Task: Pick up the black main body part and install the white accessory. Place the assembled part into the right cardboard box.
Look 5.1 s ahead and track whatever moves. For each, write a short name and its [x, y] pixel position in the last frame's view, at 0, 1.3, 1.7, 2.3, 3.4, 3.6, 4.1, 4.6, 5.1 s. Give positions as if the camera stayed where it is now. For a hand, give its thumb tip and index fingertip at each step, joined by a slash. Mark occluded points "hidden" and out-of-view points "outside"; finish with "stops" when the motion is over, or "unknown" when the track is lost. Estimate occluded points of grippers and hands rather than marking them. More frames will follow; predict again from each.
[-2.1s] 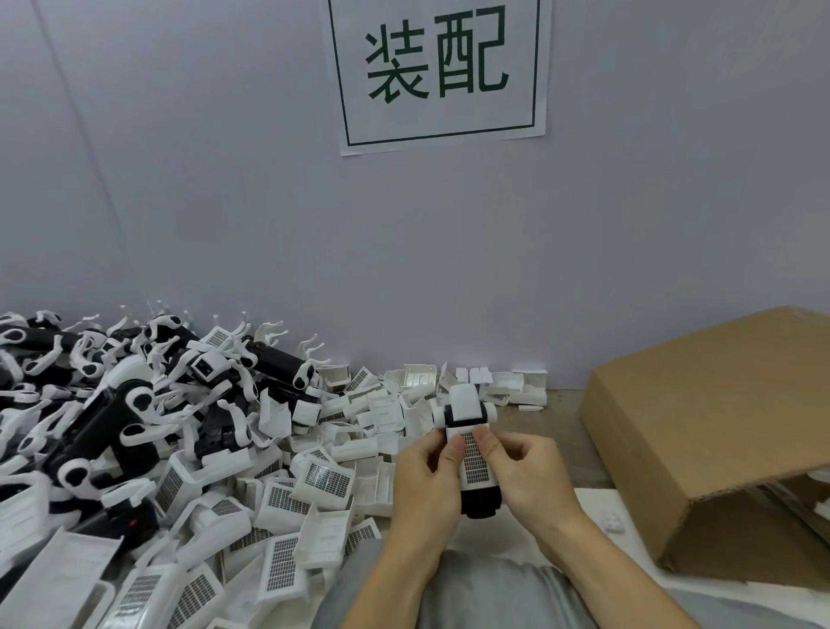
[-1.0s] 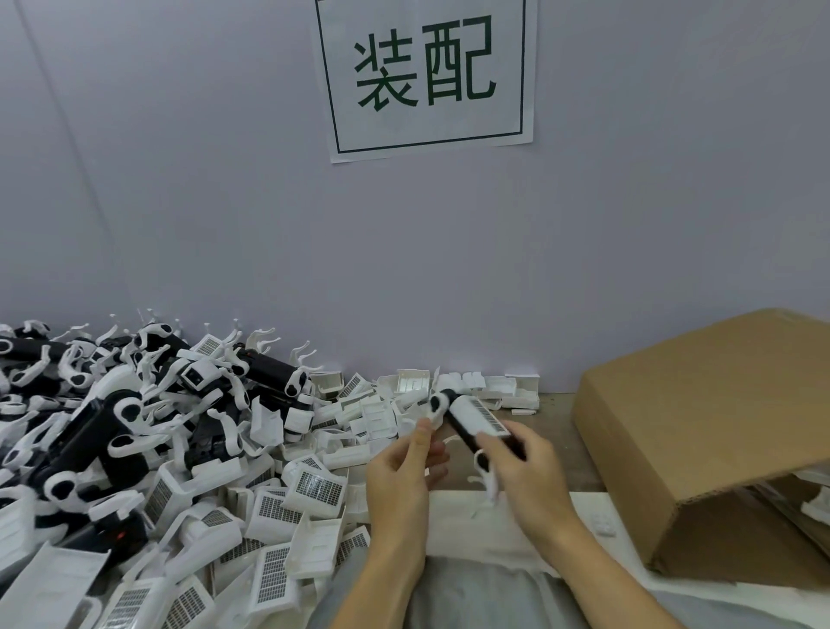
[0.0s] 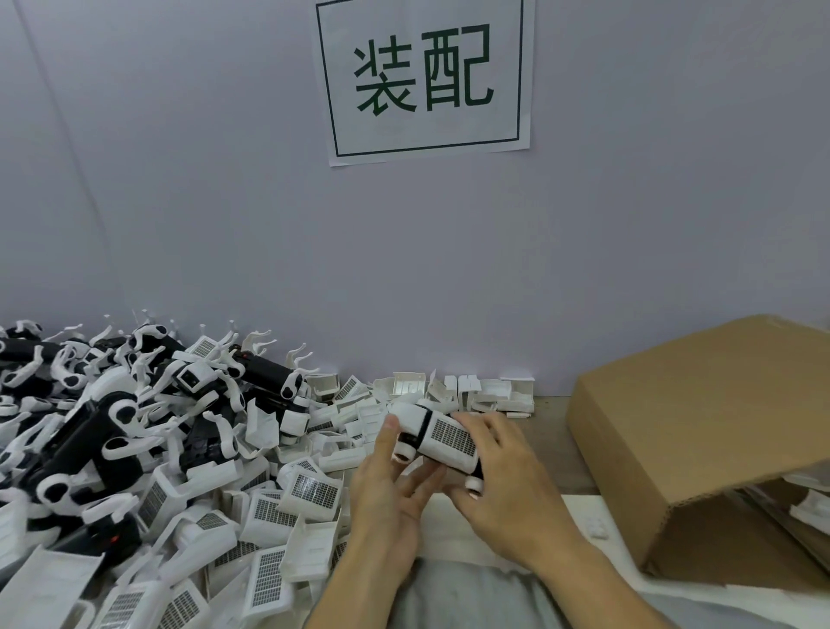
black toy robot dog body with white legs: [263, 372] [263, 372] [265, 375] [375, 350] [412, 428] [431, 432] [441, 440] [476, 451] [397, 448]
left hand: [403, 419]/[416, 426] [431, 477]/[449, 465] unknown
right hand: [442, 477]/[447, 408] [341, 408]/[338, 394] [300, 378]/[302, 389] [399, 327]/[415, 333] [402, 483]/[429, 414] [415, 485]/[430, 442] [454, 453]/[462, 400] [453, 432]/[473, 413] [476, 427]/[469, 405]

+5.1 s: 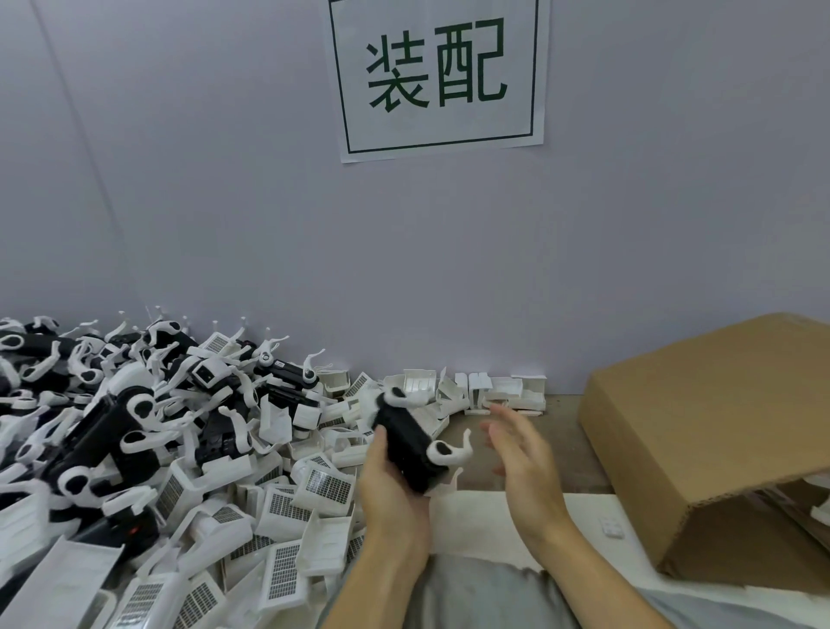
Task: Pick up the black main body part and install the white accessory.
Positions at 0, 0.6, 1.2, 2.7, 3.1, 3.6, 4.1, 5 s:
black toy robot dog body with white legs: [410, 445] [419, 432] [427, 435] [431, 435] [429, 430] [430, 429] [434, 426] [357, 411]
left hand: [390, 422]/[420, 416] [403, 428]/[424, 419] [410, 429]/[425, 418] [414, 431]/[425, 418] [417, 423]/[422, 414] [418, 421]/[425, 430] [419, 411]/[455, 417] [334, 405]/[359, 399]
right hand: [489, 424]/[483, 402] [446, 472]/[425, 456] [450, 466]/[436, 471] [448, 463]/[437, 475] [449, 451]/[438, 465] [430, 451]/[431, 421] [466, 434]/[438, 419] [455, 486]/[429, 464]

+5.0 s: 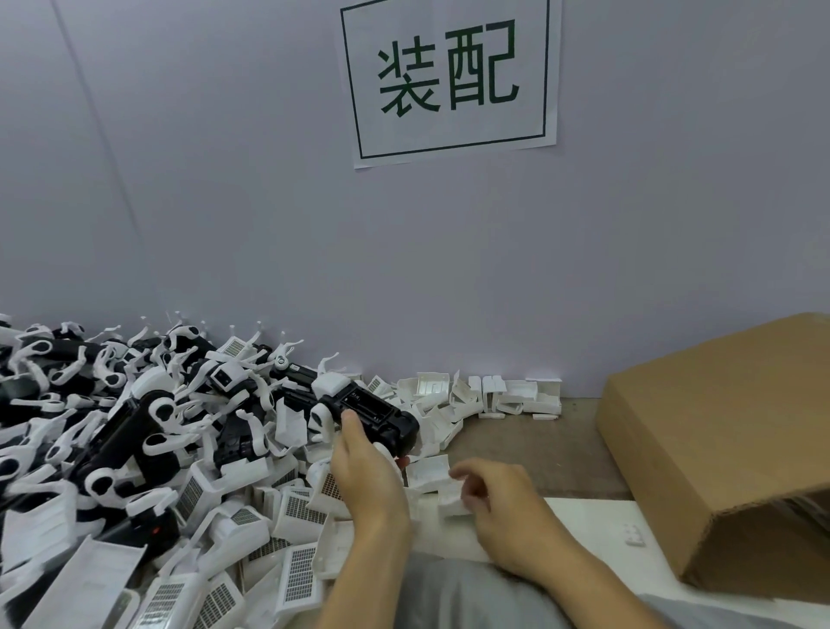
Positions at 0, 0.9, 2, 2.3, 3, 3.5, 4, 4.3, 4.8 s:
black toy robot dog body with white legs: [371, 415] [490, 450] [488, 448] [478, 449] [465, 449] [471, 450] [475, 457] [478, 457] [480, 450]
white cover with grid pattern: [431, 473] hidden [505, 440] [483, 455] [469, 445] [473, 446] [475, 460] [478, 456] [477, 446]
left hand: [348, 409]/[373, 403] [480, 436]/[502, 415] [466, 423]/[495, 418] [470, 425]/[490, 415] [455, 416]/[476, 421] [466, 421]/[480, 413] [460, 429]/[480, 433] [463, 425]/[484, 443] [474, 435]/[489, 462]
right hand: [470, 491]/[443, 469] [504, 415]/[489, 391] [472, 407]/[502, 392] [489, 415]/[498, 367] [474, 422]/[474, 432] [478, 426]/[459, 435] [480, 428]/[459, 440] [479, 422]/[463, 445] [485, 432]/[465, 439]

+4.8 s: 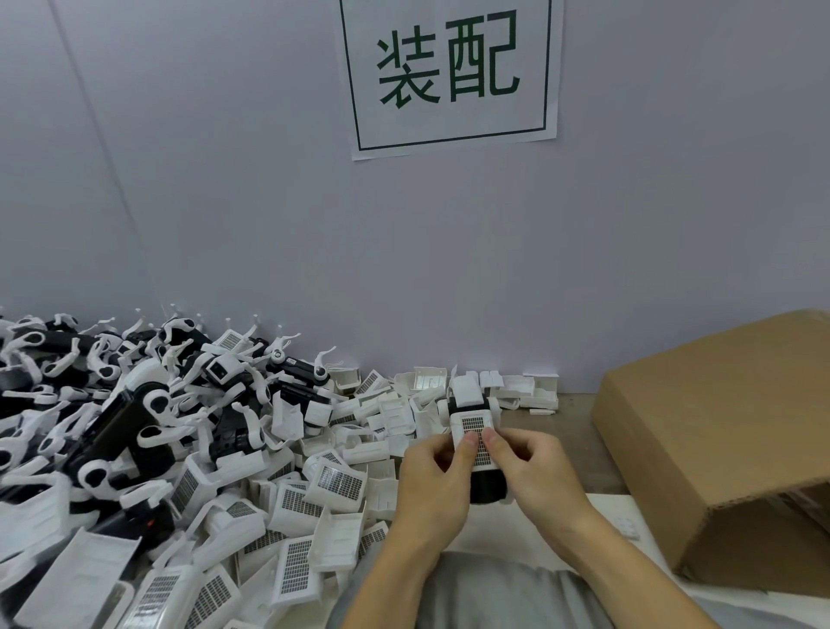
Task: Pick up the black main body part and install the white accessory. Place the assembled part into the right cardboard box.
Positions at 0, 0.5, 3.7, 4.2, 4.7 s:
left hand: [471, 429]/[486, 456] [477, 443]/[483, 429] unknown

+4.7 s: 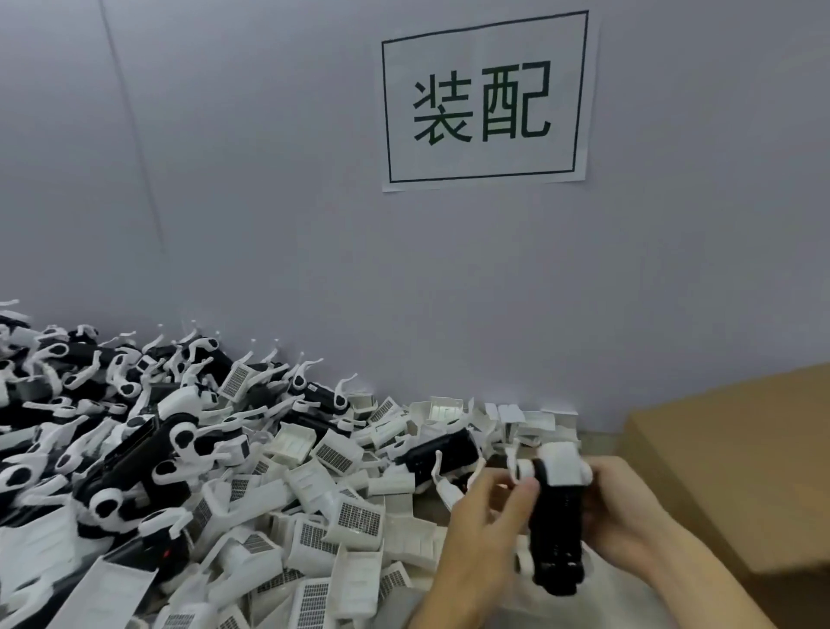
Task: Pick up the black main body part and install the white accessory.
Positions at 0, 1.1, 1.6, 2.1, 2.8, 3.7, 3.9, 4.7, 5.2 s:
black toy robot dog body with white legs: [556, 521] [457, 462] [500, 451] [401, 460] [434, 450] [443, 452] [444, 454] [432, 443] [315, 439]
left hand: [540, 483]/[536, 484] [452, 447]/[454, 434] [500, 466]/[510, 430] [385, 443]/[410, 438] [407, 443]/[437, 440] [418, 446]/[445, 451] [418, 447]/[442, 448] [409, 428]/[431, 429] [308, 411]/[305, 441]
right hand: [553, 482]/[523, 477] [449, 498]/[441, 462] [466, 437]/[501, 401] [496, 439]/[502, 406] [450, 478]/[443, 476] [457, 483]/[446, 475] [461, 490]/[451, 486] [457, 446]/[435, 477] [400, 557]/[403, 544]

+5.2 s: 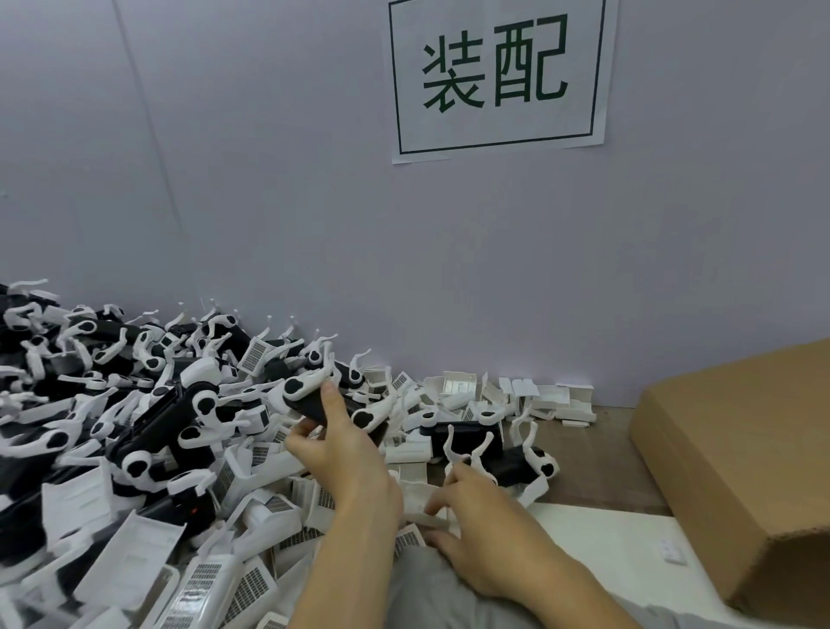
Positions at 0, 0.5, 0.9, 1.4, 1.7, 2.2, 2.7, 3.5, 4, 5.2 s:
black toy robot dog body with white legs: [331, 407] [387, 413] [441, 454] [478, 430] [491, 414] [465, 408] [481, 424] [483, 417] [460, 401] [502, 439]
white cover with grid pattern: [420, 503] [483, 449] [523, 433] [508, 425] [506, 408] [466, 412] [481, 428] [480, 411] [459, 396] [505, 438]
left hand: [323, 380]/[321, 409] [398, 388]/[370, 407] [472, 430]/[462, 442] [487, 403]/[487, 406] [479, 390]/[501, 382] [463, 399]/[471, 391] [460, 393]/[480, 394] [474, 405]/[490, 399] [454, 392]/[461, 401] [449, 403]/[457, 400]
right hand: [415, 519]/[418, 507] [490, 439]/[495, 457] [515, 447]/[517, 406] [469, 435]/[500, 391] [481, 387]/[516, 380] [457, 419]/[457, 392] [483, 401]/[466, 409] [490, 395]/[469, 398] [453, 425]/[456, 397] [513, 476]/[511, 438]

